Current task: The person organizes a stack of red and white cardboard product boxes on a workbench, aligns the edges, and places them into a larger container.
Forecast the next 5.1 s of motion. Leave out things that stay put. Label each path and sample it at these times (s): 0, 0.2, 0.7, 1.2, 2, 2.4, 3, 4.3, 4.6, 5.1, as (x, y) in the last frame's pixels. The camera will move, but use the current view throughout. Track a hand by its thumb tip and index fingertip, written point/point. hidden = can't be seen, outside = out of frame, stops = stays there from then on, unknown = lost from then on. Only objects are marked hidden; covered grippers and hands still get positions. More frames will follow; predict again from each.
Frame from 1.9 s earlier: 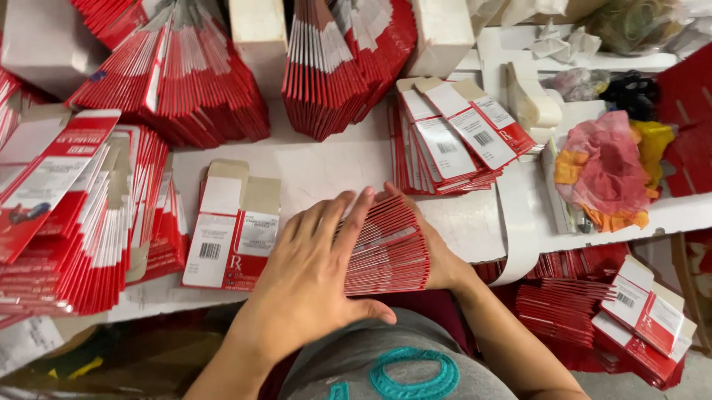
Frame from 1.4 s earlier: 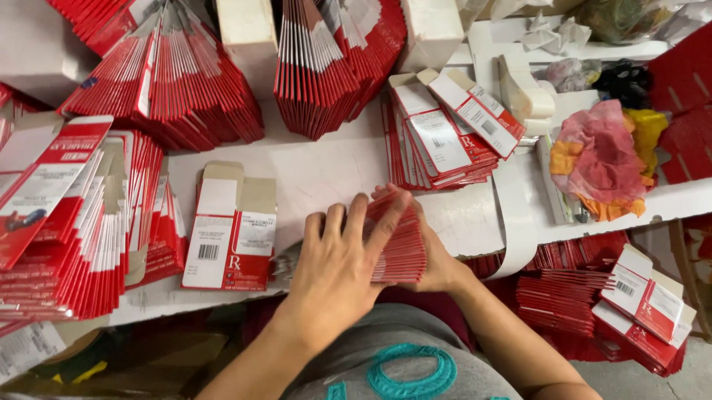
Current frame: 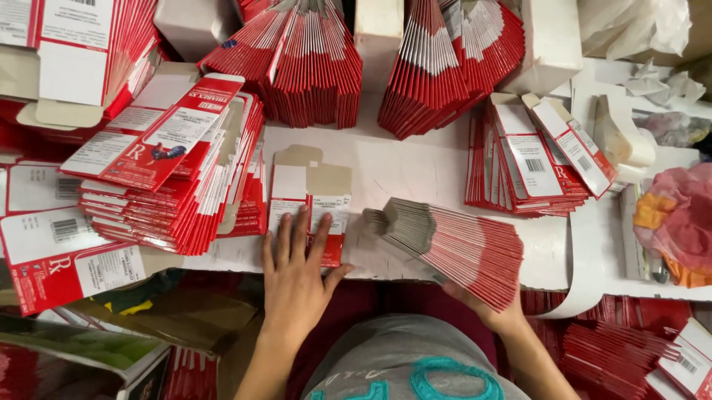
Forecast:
thick bundle of flattened red cartons: (451, 247) (440, 242) (437, 223) (441, 235) (461, 246) (438, 250) (379, 262) hidden (412, 332) (416, 350)
pink and orange cloth: (679, 222) (679, 222) (679, 222) (679, 222) (679, 222) (679, 222) outside (397, 327) (396, 263) (385, 273)
left hand: (354, 268)/(326, 215) (370, 260)/(327, 198) (413, 187)/(407, 173) (417, 198)/(407, 196) (436, 274)/(459, 192) (393, 291)/(421, 195) (447, 279)/(509, 251) (352, 311)/(398, 272) (368, 304)/(404, 275) (368, 307)/(407, 270)
right hand: (449, 285)/(460, 249) (436, 277)/(458, 238) (418, 283)/(479, 209) (426, 274)/(487, 211) (446, 304)/(541, 196) (481, 384)/(548, 236) (700, 245)/outside (410, 362)/(408, 352) (400, 277)/(397, 264) (369, 287)/(372, 276)

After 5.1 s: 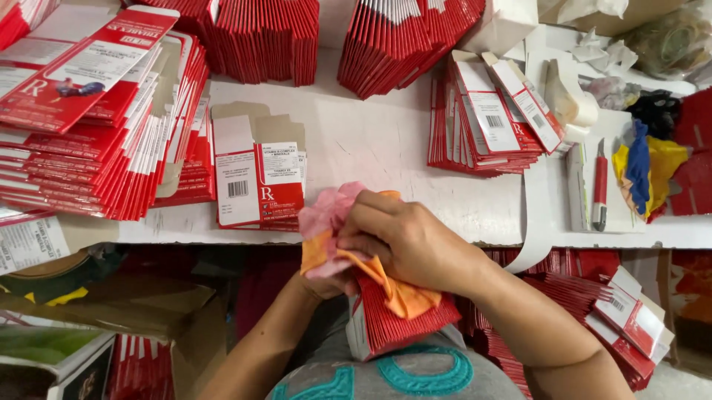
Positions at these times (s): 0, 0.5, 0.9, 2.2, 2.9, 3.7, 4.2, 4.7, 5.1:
thick bundle of flattened red cartons: (395, 320) (402, 333) (398, 336) (410, 225) (411, 234) (414, 229) (410, 223) (415, 236) (379, 317)
pink and orange cloth: (358, 247) (359, 250) (376, 254) (468, 216) (436, 209) (470, 241) (434, 269) (446, 269) (497, 253)
left hand: (344, 282)/(379, 242) (352, 294)/(384, 249) (358, 305)/(388, 254) (400, 255)/(398, 188) (399, 256)/(399, 188) (391, 252)/(397, 193) (384, 240)/(399, 183) (395, 258)/(403, 183) (331, 344)/(391, 241)
right hand: (347, 258)/(349, 247) (359, 275)/(362, 263) (383, 280)/(388, 269) (438, 198)/(450, 172) (423, 195)/(428, 184) (423, 228)/(428, 196) (436, 252)/(420, 238) (407, 247)/(410, 238) (452, 252)/(469, 226)

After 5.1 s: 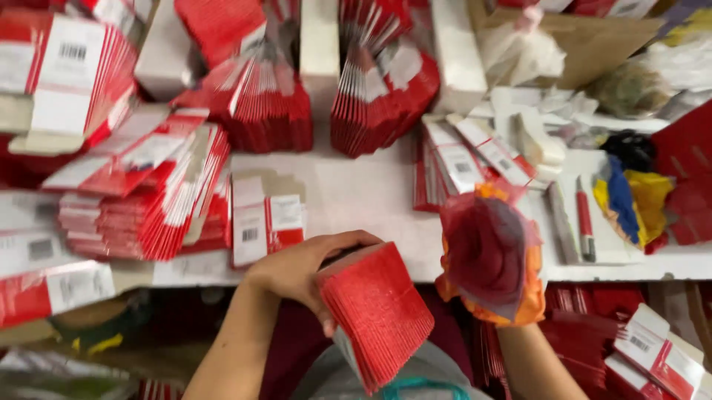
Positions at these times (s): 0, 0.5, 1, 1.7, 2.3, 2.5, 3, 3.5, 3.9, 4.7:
thick bundle of flattened red cartons: (373, 311) (399, 356) (378, 360) (382, 362) (343, 331) (345, 349) (341, 326) hidden hidden (289, 326)
pink and orange cloth: (489, 256) (323, 312) (344, 293) (350, 293) (387, 238) (336, 288) (369, 237) (312, 305) (284, 331) (339, 283)
left hand: (328, 335)/(382, 244) (336, 273)/(344, 255) (338, 335)/(376, 296) (320, 357)/(384, 273) (304, 339)/(358, 277) (309, 335)/(356, 273) (312, 327)/(353, 264) (313, 319)/(340, 263) (307, 352)/(325, 300) outside/(278, 399)
right hand: (449, 258)/(463, 233) (317, 311)/(318, 282) (345, 288)/(356, 272) (339, 282)/(340, 265) (411, 221)/(400, 212) (360, 253)/(352, 231) (373, 229)/(368, 218) (346, 330)/(327, 313) (319, 348)/(295, 332) (354, 265)/(340, 261)

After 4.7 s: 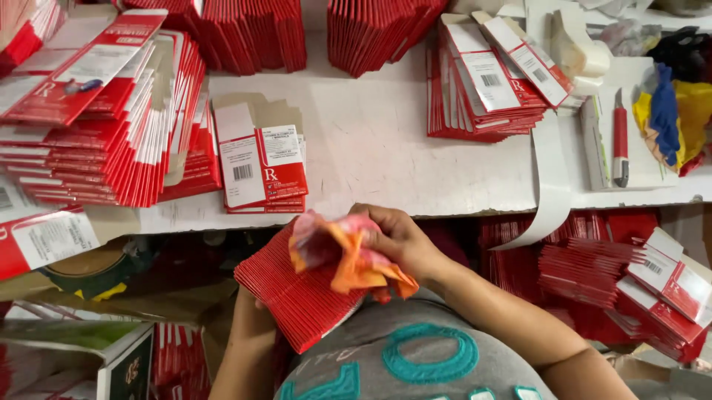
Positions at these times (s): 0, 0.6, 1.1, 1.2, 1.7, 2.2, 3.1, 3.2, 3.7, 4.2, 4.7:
thick bundle of flattened red cartons: (295, 291) (275, 295) (383, 255) (424, 230) (434, 165) (449, 190) (435, 174) (435, 174) (432, 168) (425, 186) (432, 208)
pink and orange cloth: (347, 253) (393, 257) outside (693, 133) (687, 131) stops
left hand: (281, 396)/(288, 361) (308, 321)/(314, 293) (358, 222)/(367, 177) (404, 232)/(409, 150) (438, 217)/(434, 113) (447, 237)/(456, 118) (439, 230)/(436, 102) (436, 225)/(435, 103) (426, 199)/(418, 105) (439, 241)/(436, 119) (281, 235)/(293, 196)
right hand: (363, 236)/(348, 230) (402, 249)/(396, 217) outside outside (441, 228)/(466, 132) (429, 227)/(462, 127) (454, 226)/(495, 191) (446, 223)/(486, 188) (422, 212)/(446, 133) (415, 234)/(423, 141) (452, 235)/(456, 158)

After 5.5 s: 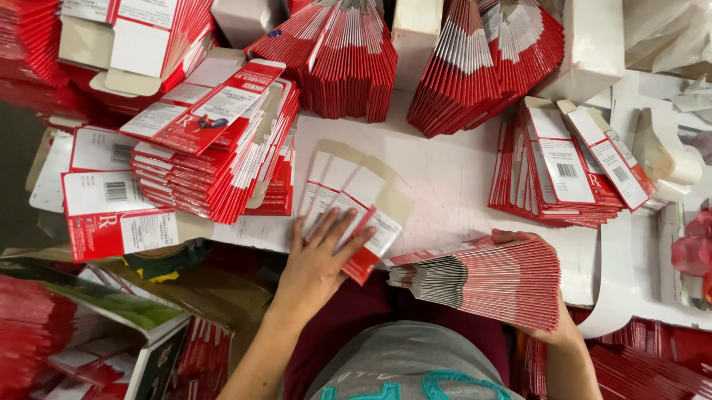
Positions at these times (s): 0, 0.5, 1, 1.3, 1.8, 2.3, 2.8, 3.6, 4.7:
thick bundle of flattened red cartons: (484, 280) (489, 284) (439, 289) (431, 290) (423, 286) (424, 293) (438, 290) (491, 306) (442, 241)
small stack of flat red and white cartons: (354, 211) (312, 201) (375, 232) (365, 228) (411, 196) (355, 181) (368, 176) (418, 266) (422, 191)
left hand: (353, 273)/(370, 231) (315, 239)/(293, 227) (335, 248)/(319, 230) (313, 242)/(299, 223) (400, 203)/(419, 161) (277, 135)/(281, 110) (314, 143)/(319, 115) (485, 244)/(496, 219) (396, 282)/(353, 152)
right hand: (490, 316)/(514, 237) (513, 321)/(517, 238) (458, 329)/(486, 245) (445, 319)/(489, 276) (433, 304)/(471, 277) (436, 304)/(476, 277) (434, 306)/(479, 276) (537, 243)/(531, 211) (458, 293)/(508, 185)

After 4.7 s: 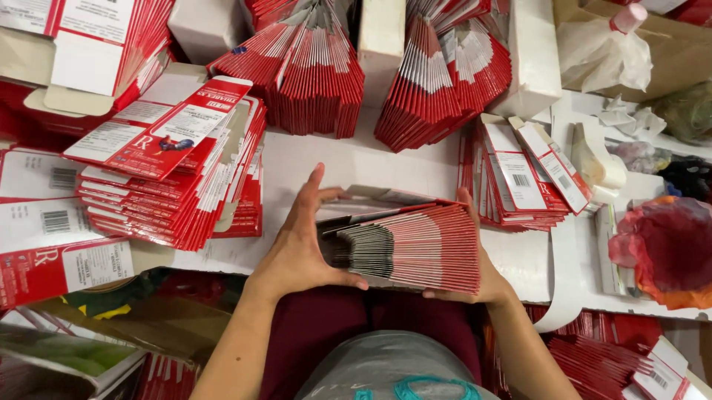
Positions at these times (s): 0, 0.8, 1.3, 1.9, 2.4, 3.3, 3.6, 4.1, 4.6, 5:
thick bundle of flattened red cartons: (406, 247) (381, 245) (370, 246) (395, 242) (398, 242) stops
left hand: (366, 292)/(314, 165) (362, 279)/(341, 210) (360, 317)/(343, 191) (377, 268)/(396, 184) (387, 274)/(397, 186) (389, 268)/(400, 188) (393, 270)/(399, 187) (394, 267)/(400, 187) (389, 269)/(404, 188) (384, 267)/(404, 188)
right hand: (424, 296)/(461, 190) (399, 294)/(424, 202) (392, 290)/(406, 204) (430, 303)/(453, 284) (433, 294)/(444, 285) (433, 294)/(448, 297) (434, 294)/(448, 303) (436, 295)/(444, 298) (440, 298)/(448, 268) (438, 296)/(445, 271)

